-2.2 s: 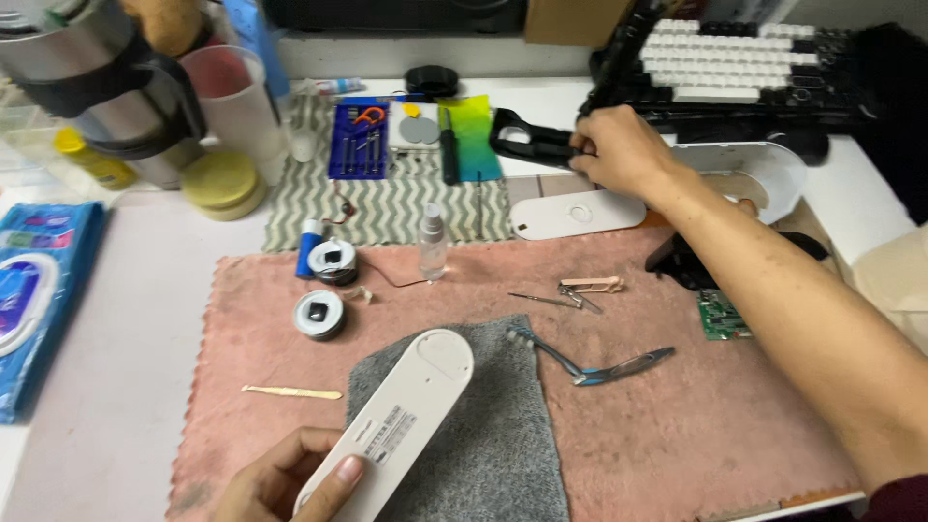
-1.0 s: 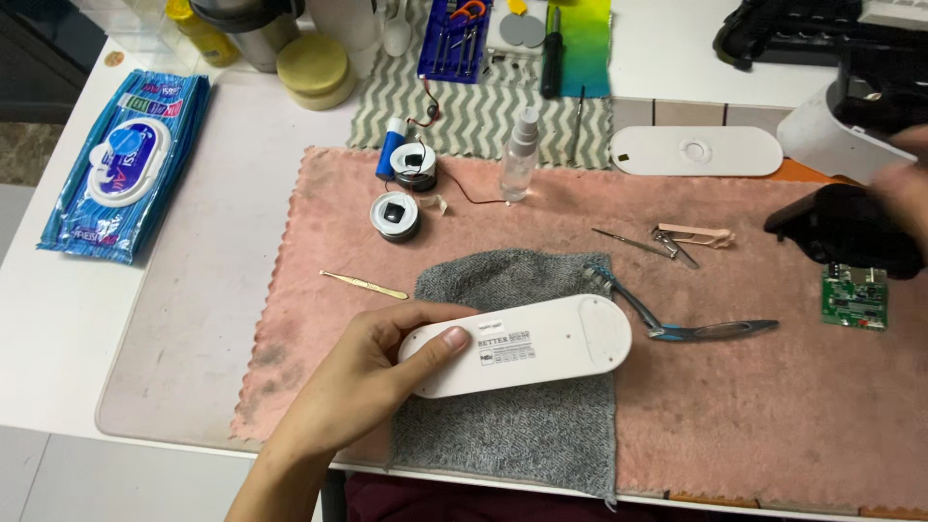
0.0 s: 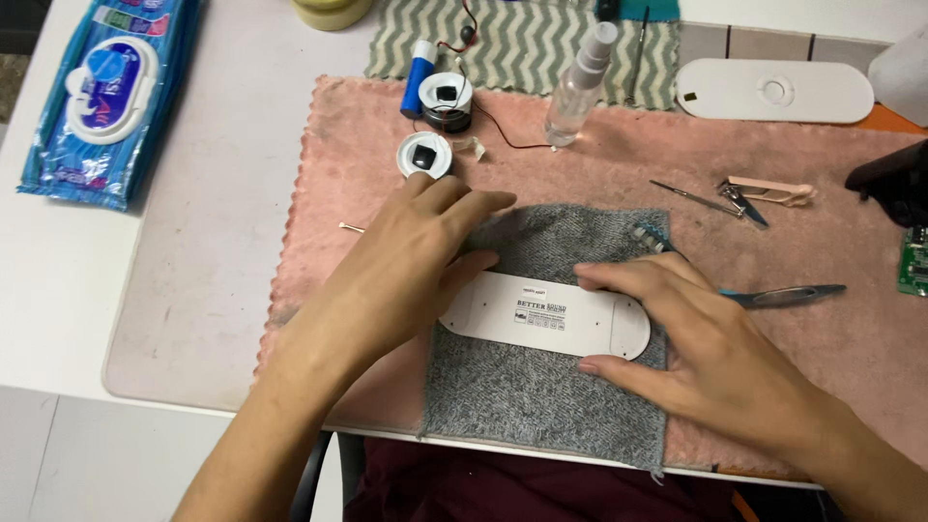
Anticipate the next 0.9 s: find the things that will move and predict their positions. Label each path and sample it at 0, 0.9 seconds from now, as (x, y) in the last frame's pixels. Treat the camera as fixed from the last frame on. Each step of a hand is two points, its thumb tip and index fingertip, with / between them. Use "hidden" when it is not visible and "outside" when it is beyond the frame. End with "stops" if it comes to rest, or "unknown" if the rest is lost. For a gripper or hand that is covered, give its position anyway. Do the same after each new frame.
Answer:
grey cloth: (551, 345) (560, 321)
left hand: (489, 257)/(506, 201) (428, 220)/(443, 212)
right hand: (589, 372)/(582, 274) (703, 220)/(705, 196)

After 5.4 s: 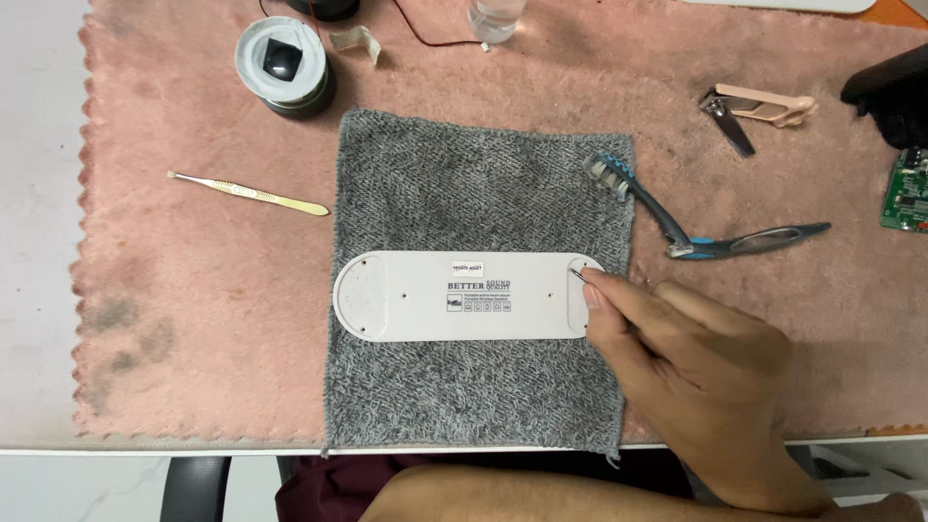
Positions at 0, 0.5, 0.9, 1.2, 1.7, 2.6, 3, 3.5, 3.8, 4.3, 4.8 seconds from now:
thin silver precision screwdriver: (606, 294) (609, 287) (610, 297) (611, 299) (595, 297) (612, 303) (609, 312) (614, 336) (617, 337) (632, 319) (618, 349)
right hand: (600, 285)/(594, 279) (597, 282)/(591, 260) (593, 292)/(599, 287) (593, 294)/(594, 285) (578, 298)/(582, 285) (591, 286)/(594, 273) (590, 298)/(584, 285) (600, 316)/(588, 306) (599, 318)/(589, 310) (617, 301)/(603, 291) (604, 333)/(591, 321)

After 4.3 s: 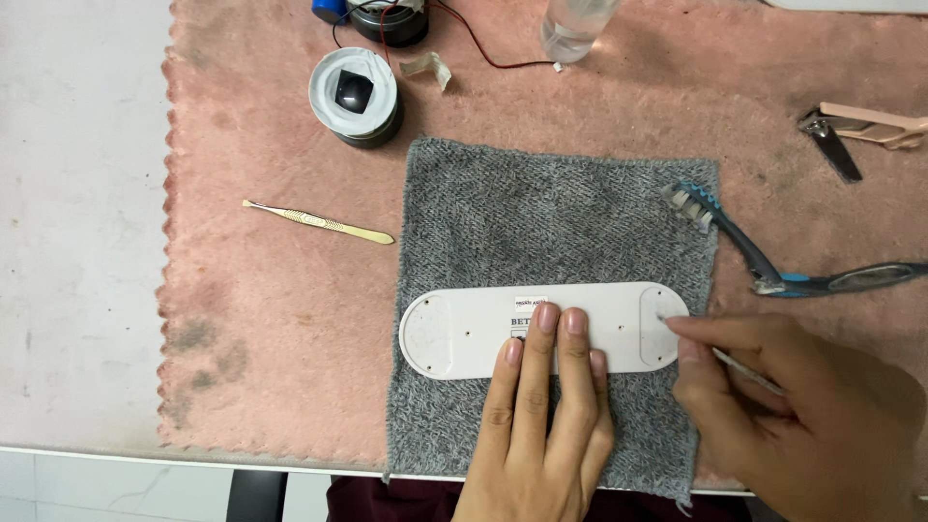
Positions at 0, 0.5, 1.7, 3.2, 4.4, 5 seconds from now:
thin silver precision screwdriver: (718, 354) (700, 385) (735, 348) (742, 399) (778, 388) (782, 346)
left hand: (597, 404)/(598, 354) (599, 411)/(599, 350) (554, 379)/(509, 298) (680, 469)/(697, 405) (628, 399)/(613, 307) (367, 153)/(386, 149)
right hand: (700, 332)/(684, 321) (683, 365)/(669, 353) (717, 341)/(687, 305) (686, 383)/(694, 381) (724, 354)/(740, 344) (725, 325)/(732, 291)

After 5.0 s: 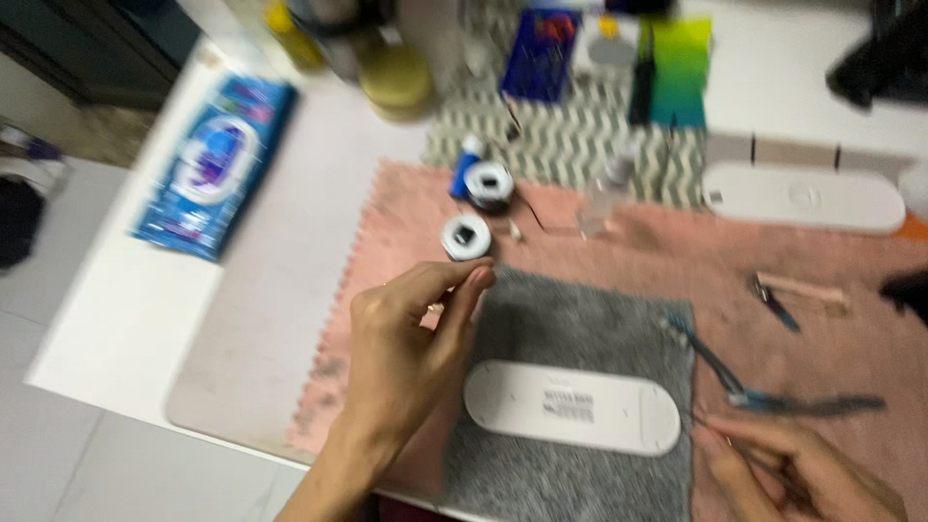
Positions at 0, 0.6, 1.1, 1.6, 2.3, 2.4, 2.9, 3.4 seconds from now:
thin silver precision screwdriver: (747, 454) (773, 499) (729, 482) (707, 497) (695, 484) (698, 491) (700, 492) (727, 323)
right hand: (703, 433)/(707, 408) (733, 472)/(736, 462) (714, 473)/(699, 452) (691, 472)/(682, 458) (686, 466)/(676, 453) (688, 470)/(680, 459) (687, 471)/(678, 458) (706, 330)/(700, 314)

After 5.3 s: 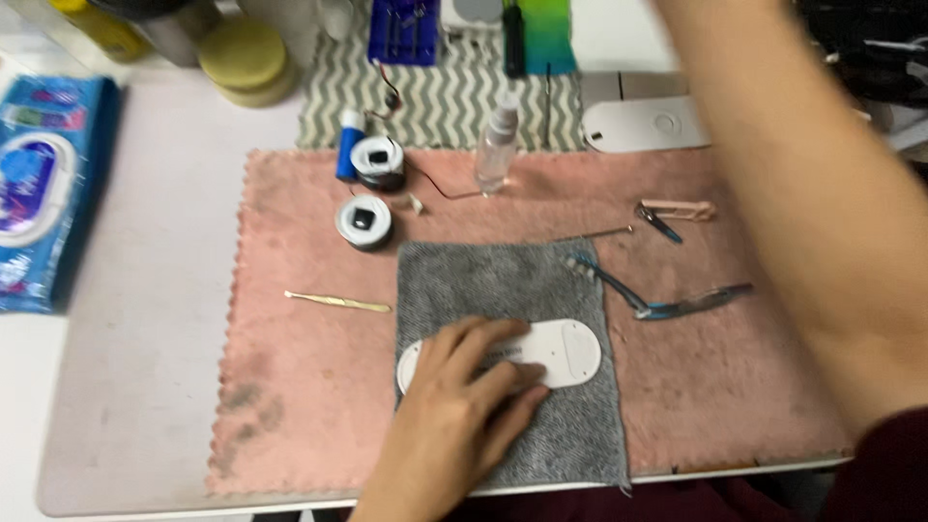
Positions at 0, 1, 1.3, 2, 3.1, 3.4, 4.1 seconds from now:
left hand: (546, 389)/(532, 375) (566, 380)/(556, 363) stops

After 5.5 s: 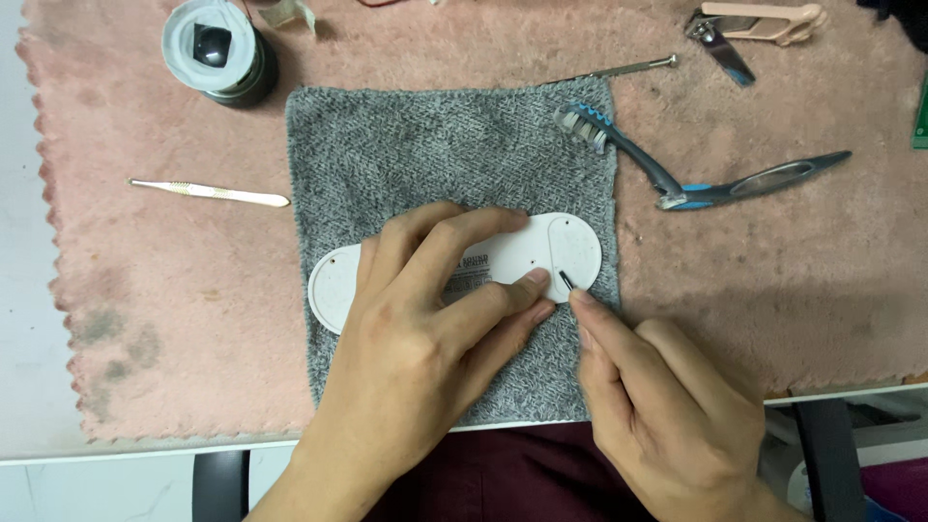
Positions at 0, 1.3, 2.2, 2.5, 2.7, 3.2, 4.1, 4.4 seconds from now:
precision screwdriver with thicker black tip: (579, 294) (587, 297) (601, 307) (603, 303) (594, 288) (614, 297) (617, 283) (615, 283)
right hand: (588, 318)/(575, 293) (603, 319)/(587, 296) (622, 315)/(598, 306) (624, 316)/(605, 304) (630, 301)/(599, 291) (656, 307)/(617, 295) (643, 299)/(617, 282) (645, 299)/(617, 283)

